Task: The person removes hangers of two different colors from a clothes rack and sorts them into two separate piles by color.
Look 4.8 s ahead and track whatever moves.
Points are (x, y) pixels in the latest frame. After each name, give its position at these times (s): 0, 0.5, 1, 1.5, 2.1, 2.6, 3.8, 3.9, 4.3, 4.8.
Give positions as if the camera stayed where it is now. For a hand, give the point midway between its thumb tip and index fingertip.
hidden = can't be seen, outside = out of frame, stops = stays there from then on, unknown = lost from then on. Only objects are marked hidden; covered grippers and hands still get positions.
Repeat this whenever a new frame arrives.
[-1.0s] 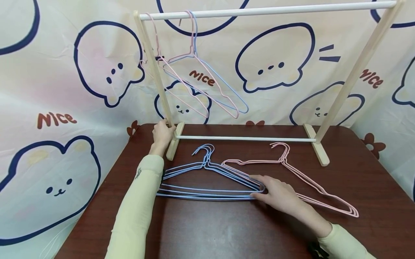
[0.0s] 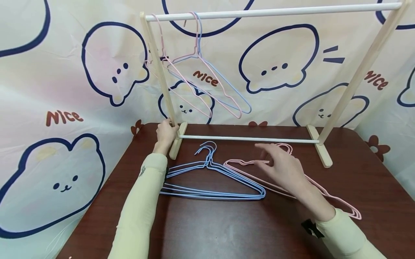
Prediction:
blue wire hanger: (206, 81) (206, 81) (206, 81) (205, 81) (205, 81) (212, 76) (239, 91) (238, 96) (238, 110) (233, 142)
right hand: (251, 154) (251, 124) (241, 107) (235, 100) (236, 98) (242, 98) (269, 119) (269, 123) (270, 135) (267, 155)

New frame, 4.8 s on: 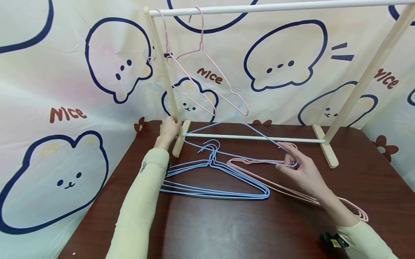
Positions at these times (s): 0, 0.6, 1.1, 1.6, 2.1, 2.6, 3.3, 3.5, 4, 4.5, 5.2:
blue wire hanger: (237, 141) (219, 162) (215, 173) (213, 177) stops
pink wire hanger: (205, 76) (205, 76) (205, 76) (205, 76) (205, 76) (205, 76) (205, 76) (205, 76) (206, 76) (208, 74) (222, 64)
right hand: (272, 154) (256, 171) (249, 178) (249, 183) (248, 176) (249, 138) (240, 109) (237, 106) (235, 101) (239, 99) (253, 97)

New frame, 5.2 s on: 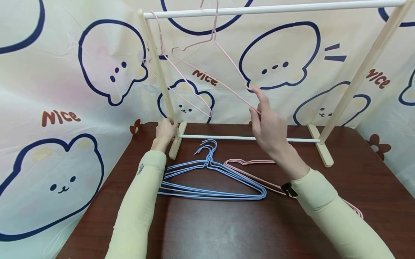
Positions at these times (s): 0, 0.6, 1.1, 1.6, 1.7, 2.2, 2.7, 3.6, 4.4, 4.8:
pink wire hanger: (217, 65) (231, 72) (250, 86) (263, 111) (264, 116) (275, 142) (285, 157) (288, 179) stops
right hand: (248, 98) (267, 108) (285, 122) (303, 146) (306, 151) (324, 174) (336, 188) (336, 199) (308, 171) (288, 157)

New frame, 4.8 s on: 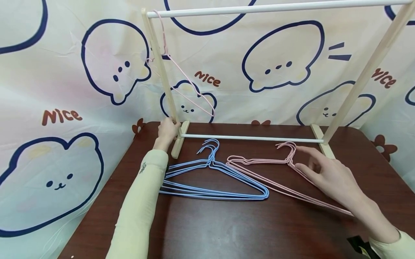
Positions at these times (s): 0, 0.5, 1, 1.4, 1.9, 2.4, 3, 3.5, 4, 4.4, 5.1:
pink wire hanger: (178, 81) (178, 81) (178, 81) (178, 81) (178, 81) (179, 79) (181, 74) (193, 67) (224, 82) (251, 112) (288, 152)
right hand: (291, 157) (265, 134) (233, 117) (210, 109) (199, 100) (202, 99) (205, 98) (221, 100) (258, 121) (287, 141) (333, 181)

